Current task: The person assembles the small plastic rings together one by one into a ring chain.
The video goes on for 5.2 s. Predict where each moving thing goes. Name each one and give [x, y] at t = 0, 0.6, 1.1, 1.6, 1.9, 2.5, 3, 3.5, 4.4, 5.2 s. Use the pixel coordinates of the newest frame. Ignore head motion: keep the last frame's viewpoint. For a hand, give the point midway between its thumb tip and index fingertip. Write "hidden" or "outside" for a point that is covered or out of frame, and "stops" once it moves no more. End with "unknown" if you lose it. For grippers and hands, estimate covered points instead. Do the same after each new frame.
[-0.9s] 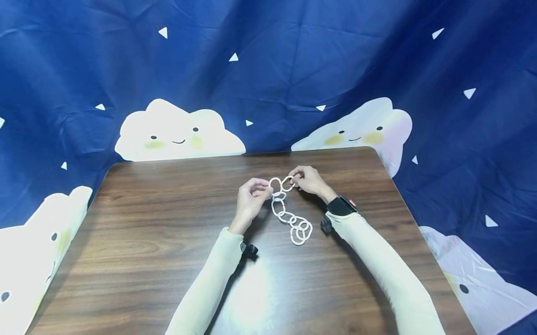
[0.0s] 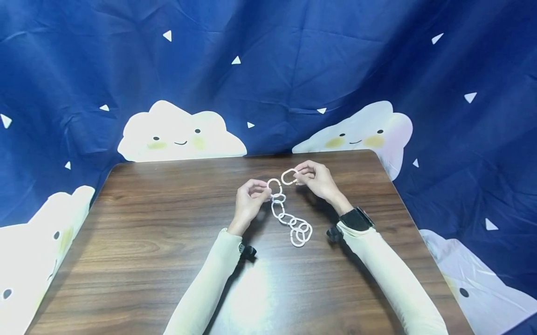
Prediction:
white plastic ring: [289, 177] [285, 181] [283, 181] [280, 184] [283, 183] [290, 179] [304, 169] [315, 164] [330, 160] [355, 156]
white plastic ring chain: [284, 217] [286, 217] [286, 217] [286, 217] [287, 217] [286, 218] [291, 212] [296, 205] [312, 205] [320, 203]
left hand: [275, 188] [278, 188] [279, 189] [281, 190] [280, 189] [281, 189] [288, 210] [300, 227] [305, 238] [295, 227]
right hand: [301, 173] [296, 177] [294, 179] [292, 181] [295, 178] [302, 173] [316, 165] [327, 160] [343, 155] [368, 153]

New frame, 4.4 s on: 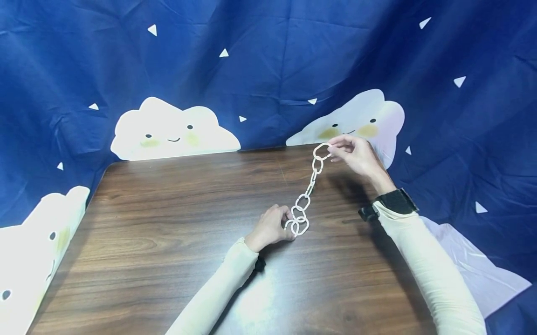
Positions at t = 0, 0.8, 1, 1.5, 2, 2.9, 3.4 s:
white plastic ring: [322, 152] [346, 147] [352, 147] [358, 153] [355, 167] [346, 180] [340, 181]
white plastic ring chain: [305, 197] [313, 195] [310, 191] [302, 188] [295, 185] [291, 186] [290, 187]
left hand: [299, 230] [290, 220] [281, 216] [263, 204] [250, 195] [248, 185] [250, 184]
right hand: [335, 146] [359, 144] [364, 144] [370, 150] [365, 165] [358, 177] [353, 178]

